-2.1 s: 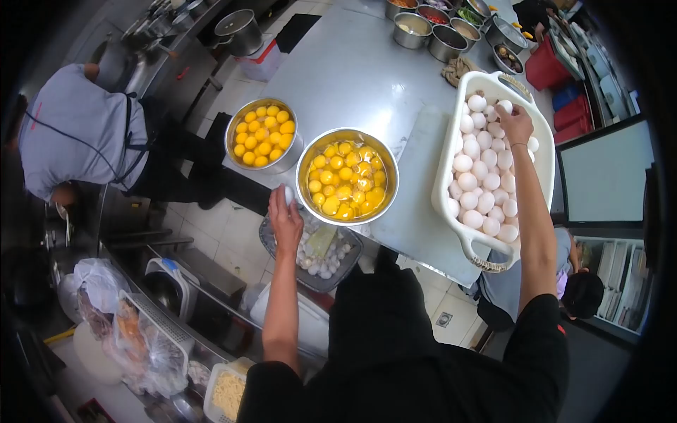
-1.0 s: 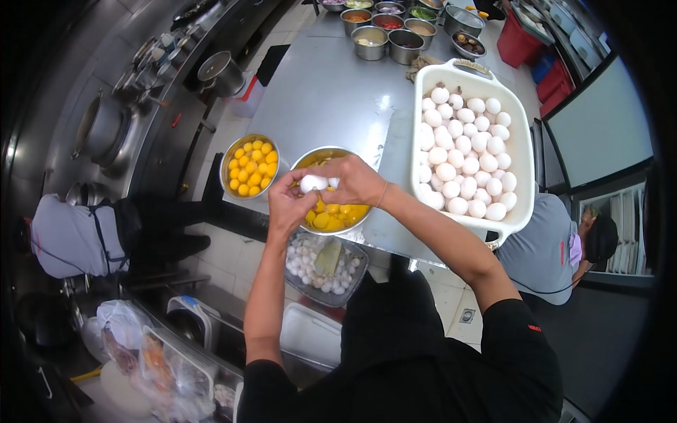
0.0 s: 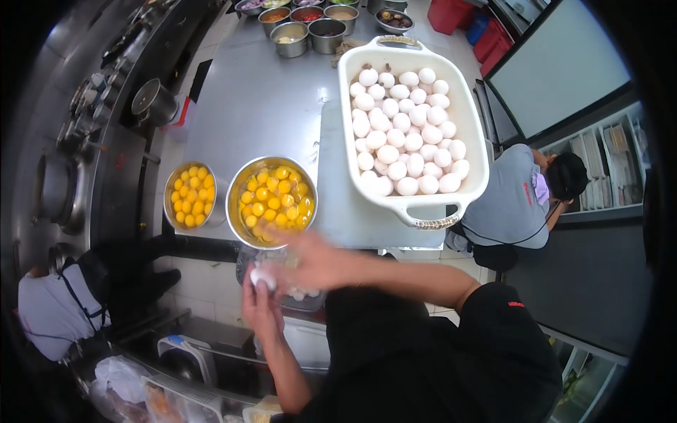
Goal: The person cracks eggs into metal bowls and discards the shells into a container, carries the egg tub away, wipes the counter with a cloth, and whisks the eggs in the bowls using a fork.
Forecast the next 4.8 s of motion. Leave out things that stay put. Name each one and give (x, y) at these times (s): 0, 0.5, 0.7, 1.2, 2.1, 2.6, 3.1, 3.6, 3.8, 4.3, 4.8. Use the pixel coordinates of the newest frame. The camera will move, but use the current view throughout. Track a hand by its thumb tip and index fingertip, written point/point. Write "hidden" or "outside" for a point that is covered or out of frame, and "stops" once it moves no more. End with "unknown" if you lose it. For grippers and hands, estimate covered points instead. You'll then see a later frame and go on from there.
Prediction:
white egg: (262, 278) (230, 247) (234, 245) (233, 223) (218, 272) hidden hidden hidden hidden hidden hidden
white egg: hidden (436, 111) (422, 98) (254, 208) (283, 255) (265, 283) (235, 243) (235, 225) (244, 214) (247, 207) hidden
left hand: (259, 282)/(250, 265) (238, 246)/(222, 240) (237, 245)/(224, 236) (228, 223)/(223, 209) (222, 265)/(214, 257) (268, 286)/(259, 270) (239, 243)/(223, 235) (226, 225)/(227, 211) (248, 221)/(238, 201) (247, 212)/(237, 193) (256, 264)/(239, 245)
right hand: (271, 267)/(267, 226) (433, 116)/(439, 101) (427, 90)/(422, 84) (252, 227)/(225, 210) (269, 281)/(261, 253) (260, 295)/(262, 261) (313, 251)/(307, 236) (251, 231)/(221, 217) (256, 223)/(229, 206) (267, 200)/(239, 190) (345, 208)/(338, 184)

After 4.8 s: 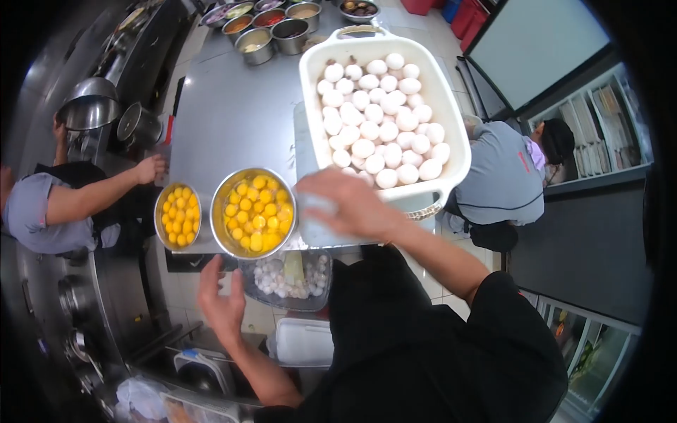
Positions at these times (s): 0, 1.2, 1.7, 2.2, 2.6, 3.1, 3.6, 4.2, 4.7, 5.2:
white egg: hidden (210, 267) (218, 256) (219, 234) (229, 224) hidden hidden hidden hidden hidden
white egg: hidden (300, 203) (270, 231) (234, 223) (227, 260) (223, 297) (231, 276) (221, 257) (220, 230) (228, 212)
white egg: hidden (430, 135) (430, 135) (430, 135) (430, 135) (430, 135) (416, 128) (392, 118) (238, 217) (247, 205)
left hand: (237, 274)/(220, 258) (214, 267)/(201, 264) (221, 258)/(208, 251) (224, 241)/(216, 226) (232, 229)/(227, 216) (235, 310)/(210, 288) (225, 278)/(218, 269) (225, 255)/(212, 250) (218, 234)/(215, 219) (235, 217)/(228, 200)
right hand: (309, 212)/(299, 189) (297, 190)/(287, 197) (250, 234)/(246, 220) (229, 244)/(210, 227) (243, 222)/(218, 217) (237, 304)/(246, 273) (408, 142)/(399, 113) (408, 106)/(394, 104) (236, 239)/(217, 221) (242, 215)/(222, 201)

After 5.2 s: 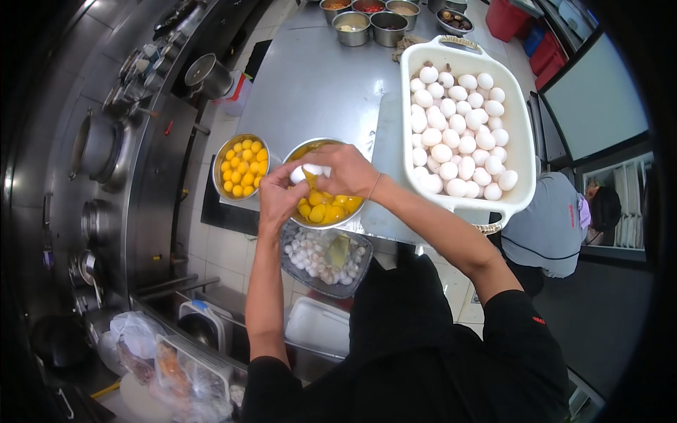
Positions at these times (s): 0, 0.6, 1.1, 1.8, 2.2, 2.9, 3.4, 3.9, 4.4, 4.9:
white egg: (327, 171) (313, 250) (272, 229) (284, 199) (310, 177) (309, 174) hidden hidden hidden hidden
white egg: hidden hidden (490, 165) (343, 175) (331, 173) (334, 168) (278, 261) (276, 237) (275, 219) (294, 200)
white egg: (508, 180) (508, 180) (508, 180) (508, 180) (508, 180) (508, 180) (508, 180) (498, 167) (484, 153) (317, 187)
left hand: (309, 180)/(306, 162) (324, 270)/(311, 242) (278, 229)/(262, 222) (278, 200)/(277, 183) (311, 187)/(307, 167) (308, 181)/(307, 160) (286, 270)/(266, 247) (281, 237)/(268, 230) (278, 218)/(266, 210) (280, 193)/(290, 190)
right hand: (319, 180)/(302, 160) (291, 251)/(304, 220) (496, 174)/(489, 155) (324, 194)/(309, 159) (320, 190)/(306, 168) (330, 172)/(317, 153) (295, 263)/(297, 244) (487, 181)/(479, 156) (492, 158)/(481, 142) (309, 205)/(291, 184)

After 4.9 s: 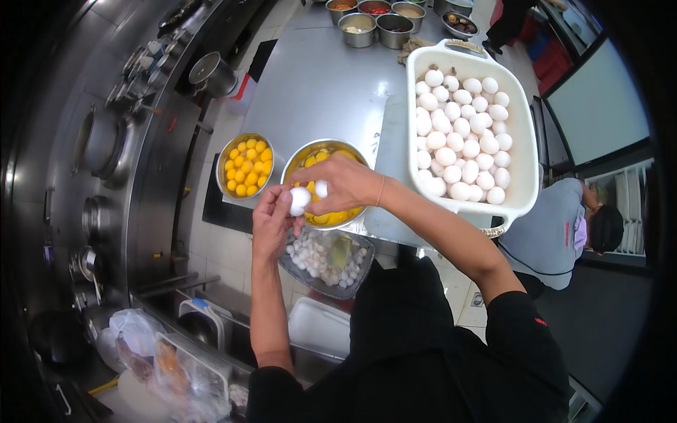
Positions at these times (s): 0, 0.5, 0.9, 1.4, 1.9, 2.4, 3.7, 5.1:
white egg: (298, 200) (309, 182) (308, 178) hidden hidden hidden hidden hidden
white egg: (322, 188) (326, 182) (335, 178) (305, 257) (272, 232) (276, 218) (295, 184) hidden
white egg: hidden hidden hidden hidden (486, 144) (467, 129) (331, 170) (279, 217)
left hand: (284, 193)/(294, 190) (311, 189)/(310, 171) (309, 184)/(303, 164) (316, 276)/(298, 249) (275, 230)/(263, 223) (283, 219)/(269, 209) (300, 190)/(293, 167) (284, 218)/(271, 208)
right hand: (314, 206)/(296, 184) (315, 194)/(306, 171) (334, 182)/(319, 164) (290, 255)/(297, 243) (488, 152)/(480, 131) (477, 118)/(460, 113) (328, 181)/(316, 161) (461, 136)/(460, 121)

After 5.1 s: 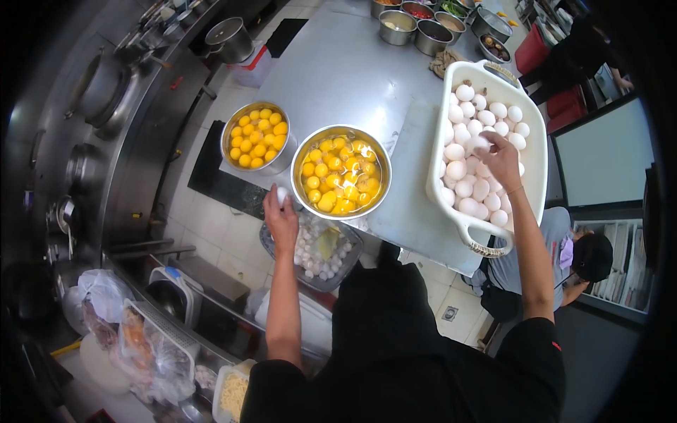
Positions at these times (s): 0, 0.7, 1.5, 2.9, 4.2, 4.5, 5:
white egg: (281, 196) (328, 157) (306, 177) hidden hidden hidden hidden
white egg: (481, 145) (356, 153) (360, 187) (275, 194) (317, 162) hidden hidden
white egg: hidden hidden hidden (470, 153) (361, 160) (283, 236) (277, 215)
left hand: (287, 198)/(275, 185) (319, 159)/(322, 144) (313, 185)/(302, 165) (275, 193)/(269, 184) (316, 173)/(311, 145) (282, 245)/(268, 214) (284, 216)/(268, 205)
right hand: (481, 154)/(482, 140) (338, 175)/(326, 146) (345, 203)/(342, 177) (468, 146)/(465, 143) (354, 168)/(347, 146) (295, 240)/(305, 227) (454, 151)/(453, 134)

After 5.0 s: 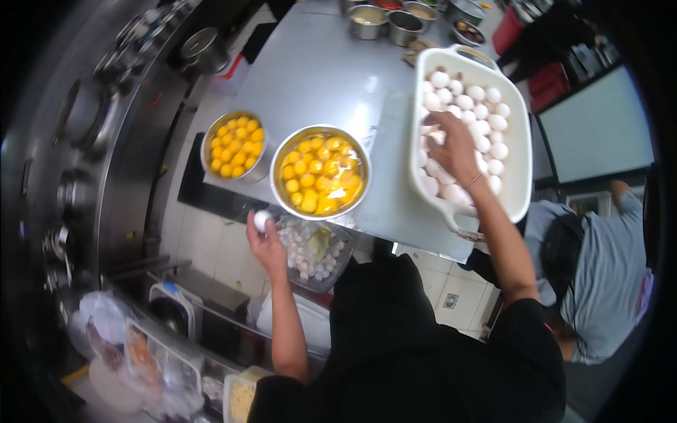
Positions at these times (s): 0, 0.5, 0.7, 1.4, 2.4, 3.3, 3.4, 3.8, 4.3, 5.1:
white egg: (262, 221) (264, 203) (260, 198) (303, 164) hidden hidden hidden hidden hidden hidden
white egg: (436, 136) (437, 118) (395, 125) (324, 165) (284, 227) (267, 194) (278, 187) (302, 172) (299, 168) hidden
white egg: hidden hidden hidden hidden hidden (379, 143) (335, 167) (325, 168) (329, 165) (286, 230)
left hand: (269, 221)/(253, 212) (269, 204)/(253, 194) (256, 198)/(255, 186) (305, 175)/(305, 155) (289, 233)/(273, 214) (263, 198)/(262, 181) (270, 189)/(271, 172) (300, 184)/(299, 161) (301, 176)/(297, 147) (289, 233)/(273, 218)
right hand: (431, 139)/(429, 122) (439, 112)/(432, 109) (369, 135)/(372, 122) (315, 177)/(302, 152) (401, 170)/(402, 141) (353, 156)/(348, 128) (316, 192)/(298, 154) (310, 189)/(300, 162) (326, 171)/(313, 152) (424, 165)/(430, 137)

